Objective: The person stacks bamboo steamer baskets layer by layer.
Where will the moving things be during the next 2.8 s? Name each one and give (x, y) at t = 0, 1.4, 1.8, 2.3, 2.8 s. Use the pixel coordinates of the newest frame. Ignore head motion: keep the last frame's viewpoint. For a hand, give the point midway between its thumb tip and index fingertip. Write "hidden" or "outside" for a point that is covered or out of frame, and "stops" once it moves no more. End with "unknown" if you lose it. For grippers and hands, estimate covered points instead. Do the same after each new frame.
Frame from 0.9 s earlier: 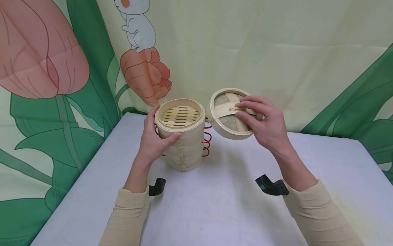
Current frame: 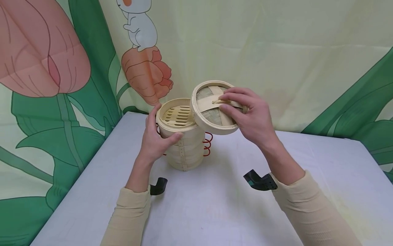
round bamboo steamer lid: (215, 107) (177, 107) (175, 109) stops
right hand: (223, 103) (181, 100) stops

